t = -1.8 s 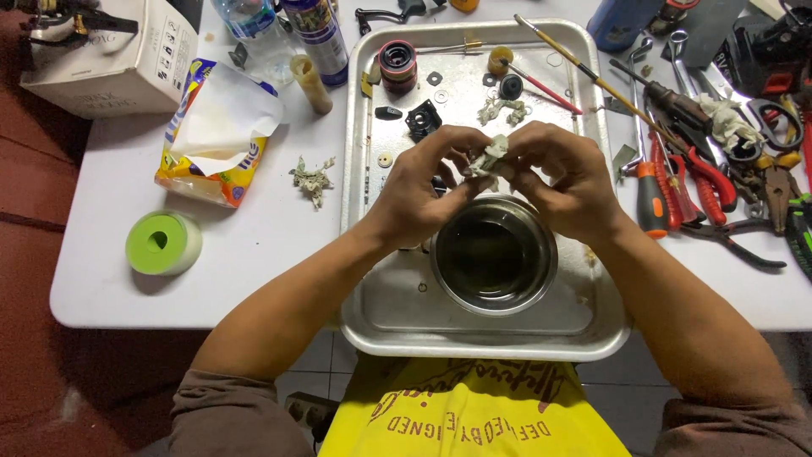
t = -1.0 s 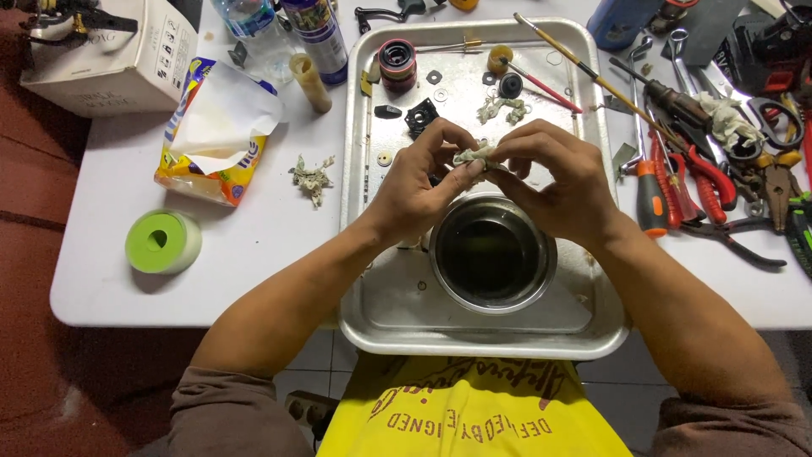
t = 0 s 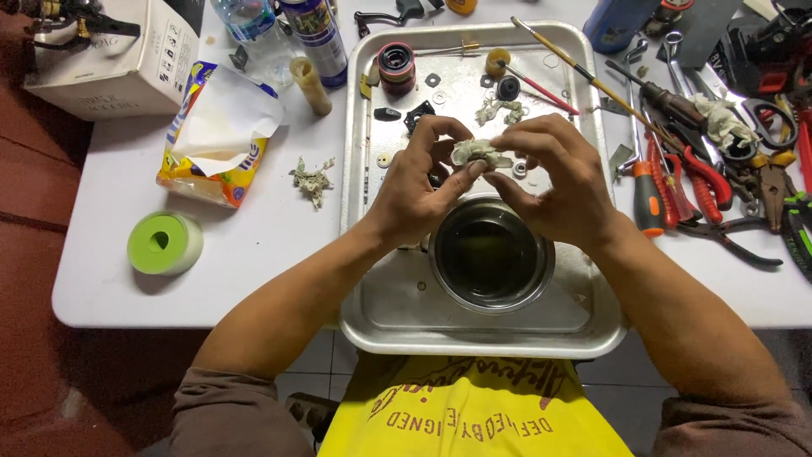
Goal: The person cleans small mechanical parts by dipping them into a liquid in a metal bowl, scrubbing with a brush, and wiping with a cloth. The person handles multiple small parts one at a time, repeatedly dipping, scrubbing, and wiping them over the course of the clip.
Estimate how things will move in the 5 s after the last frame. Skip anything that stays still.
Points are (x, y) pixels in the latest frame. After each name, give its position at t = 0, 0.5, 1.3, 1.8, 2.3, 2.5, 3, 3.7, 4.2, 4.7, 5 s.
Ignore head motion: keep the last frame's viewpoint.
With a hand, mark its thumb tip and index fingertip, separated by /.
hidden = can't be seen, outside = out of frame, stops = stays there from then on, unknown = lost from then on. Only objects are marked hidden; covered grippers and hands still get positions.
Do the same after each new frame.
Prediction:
crumpled stained tissue: (478, 154) (479, 153) (475, 163) (476, 153) (492, 167) (485, 154) (486, 169) (474, 187) (478, 182) (483, 187) (484, 173)
left hand: (480, 170)/(468, 141) (475, 171)/(476, 148) (475, 177)/(477, 156) (465, 152)/(468, 142) (483, 170)/(483, 152) (472, 157)/(472, 139) (484, 175)/(492, 168) (463, 151)/(470, 185) (479, 169)/(479, 178) (474, 163)/(485, 180) (479, 168)/(473, 147)
right hand: (493, 168)/(490, 142) (493, 159)/(488, 146) (495, 164)/(490, 151) (498, 163)/(496, 147) (501, 156)/(494, 147) (498, 160)/(496, 151) (498, 169)/(487, 164) (491, 181)/(490, 160) (492, 178)/(491, 162) (494, 185)/(493, 155) (495, 178)/(496, 150)

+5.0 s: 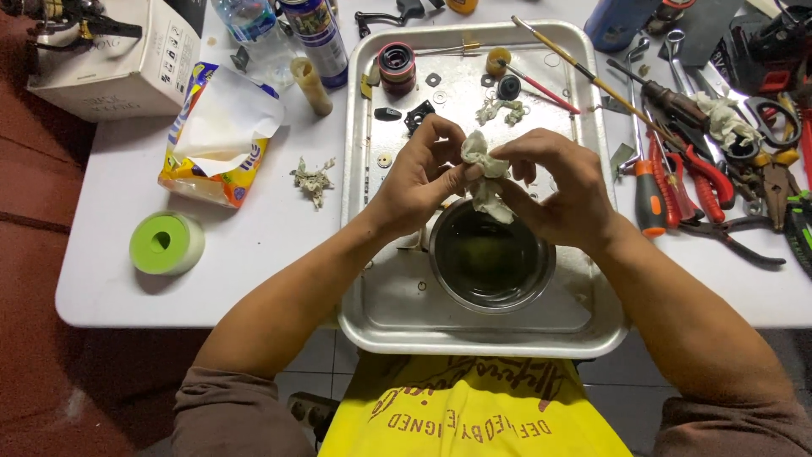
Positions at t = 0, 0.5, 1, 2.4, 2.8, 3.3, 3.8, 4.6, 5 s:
crumpled stained tissue: (485, 174) (490, 167) (493, 168) (488, 181) (497, 183) (492, 194) (491, 199) (466, 154) (448, 139)
small metal bearing: hidden hidden hidden (488, 161) (492, 158) (485, 169) (481, 163) (463, 262) (463, 262)
left hand: (480, 168)/(474, 148) (473, 162)/(467, 151) (475, 165)/(472, 151) (481, 165)/(482, 145) (485, 174)/(487, 154) (489, 174)/(491, 158) (489, 172)/(489, 153) (453, 135)/(450, 123) (432, 120)/(428, 112)
right hand: (496, 179)/(497, 151) (512, 154)/(506, 135) (515, 147)/(512, 145) (493, 162)/(486, 153) (496, 160)/(493, 150) (492, 164)/(484, 163) (497, 165)/(482, 154) (507, 168)/(505, 152) (496, 273)/(484, 255)

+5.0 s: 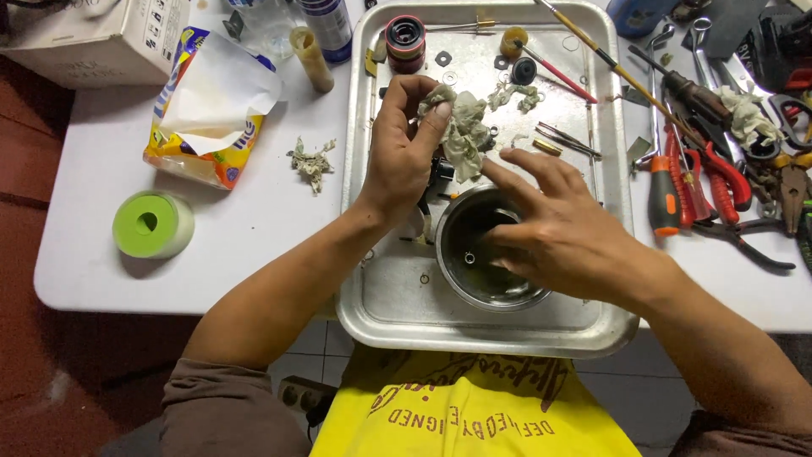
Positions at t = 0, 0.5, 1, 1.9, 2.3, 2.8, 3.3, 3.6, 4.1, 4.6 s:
crumpled stained tissue: (462, 127) (458, 118) (483, 117) (473, 158) (480, 164) (477, 169) (477, 159) (476, 163) (473, 157) (479, 151)
small metal bearing: (469, 258) hidden hidden hidden hidden hidden hidden hidden hidden (505, 137)
left hand: (446, 106)/(441, 96) (445, 103)/(438, 94) (461, 123)/(471, 107) (474, 134)/(476, 136) (477, 132)/(480, 135) (470, 127)/(472, 135) (474, 134)/(475, 130) (473, 134)/(474, 144) (470, 126)/(474, 131) (493, 165)/(488, 133)
right hand: (503, 270)/(491, 251) (486, 277)/(478, 257) (484, 143)/(497, 121) (477, 161)/(482, 125) (482, 155)/(484, 133) (480, 157)/(482, 136) (483, 157)/(483, 118) (484, 155)/(485, 129) (496, 141)/(489, 122) (506, 129)/(505, 118)

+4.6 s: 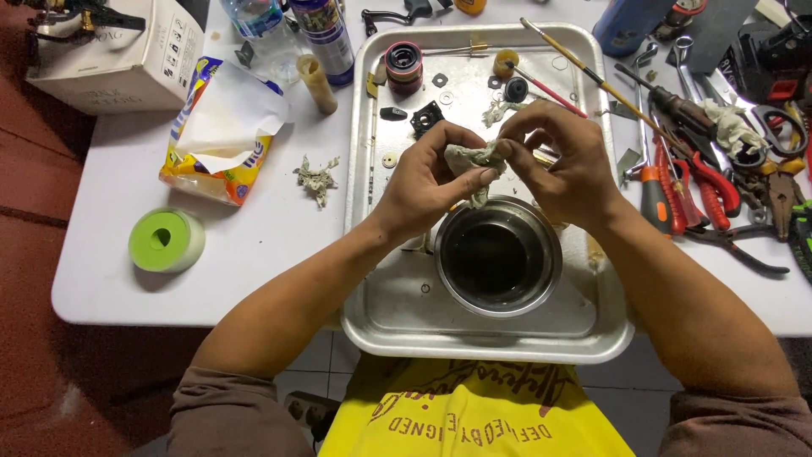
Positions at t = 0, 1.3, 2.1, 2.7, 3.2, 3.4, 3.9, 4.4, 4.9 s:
crumpled stained tissue: (475, 164) (487, 142) (479, 139) (483, 134) (480, 136) (472, 145) (469, 158) stops
left hand: (488, 176)/(482, 147) (477, 158)/(484, 142) (473, 151)/(475, 128) (455, 162)/(480, 134) (477, 161)/(474, 134) (474, 157)/(473, 135) (469, 148)/(474, 153) (464, 143)/(465, 150) (466, 149)/(467, 142)
right hand: (499, 143)/(498, 133) (488, 155)/(490, 139) (493, 156)/(495, 133) (496, 143)/(496, 138) (490, 153)/(474, 142) (496, 158)/(480, 134) (485, 166)/(479, 138) (489, 161)/(487, 150) (483, 164)/(480, 151)

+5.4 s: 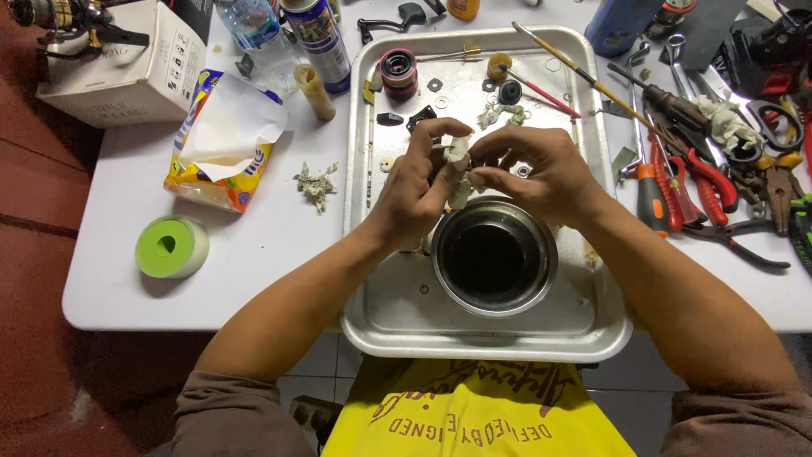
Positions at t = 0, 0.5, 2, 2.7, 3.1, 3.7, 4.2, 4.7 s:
crumpled stained tissue: (458, 166) (465, 168) (437, 138) (440, 135) (440, 132) (451, 142) (490, 140) (469, 140)
steel bowl: (494, 256) (494, 256) (494, 256) (485, 274) stops
left hand: (453, 165)/(465, 137) (453, 176)/(468, 130) (429, 134)/(430, 121) (426, 131)/(436, 123) (436, 144)/(429, 108) (432, 140)/(429, 105) (435, 152)/(425, 103) (466, 154)/(467, 137)
right hand: (473, 170)/(469, 150) (480, 165)/(472, 143) (501, 145)/(502, 125) (501, 222)/(492, 216) (483, 189)/(470, 170) (484, 183)/(471, 96) (510, 133)/(505, 116) (490, 137)/(487, 101)

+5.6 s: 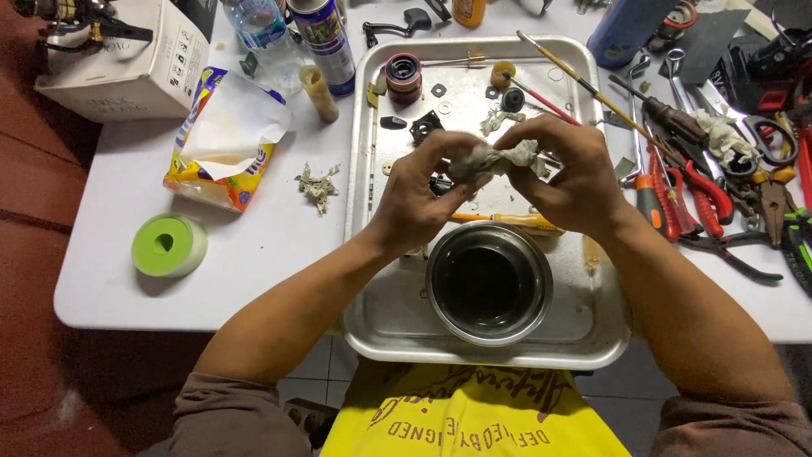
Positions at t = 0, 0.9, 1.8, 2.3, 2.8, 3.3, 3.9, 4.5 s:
crumpled stained tissue: (495, 159) (498, 156) (494, 175) (499, 171) (503, 178) (506, 175) (517, 155) (525, 161)
left hand: (485, 180)/(477, 134) (482, 171)/(483, 135) (471, 160)/(460, 192) (475, 162)/(473, 186) (480, 167)/(475, 185) (474, 161)/(472, 186) (469, 199)/(471, 180) (468, 190)/(470, 175)
right hand: (507, 162)/(500, 143) (496, 160)/(488, 153) (476, 177)/(470, 160) (486, 170)/(477, 162) (483, 173)/(476, 172) (486, 167)/(476, 163) (496, 153)/(484, 137) (500, 167)/(491, 147)

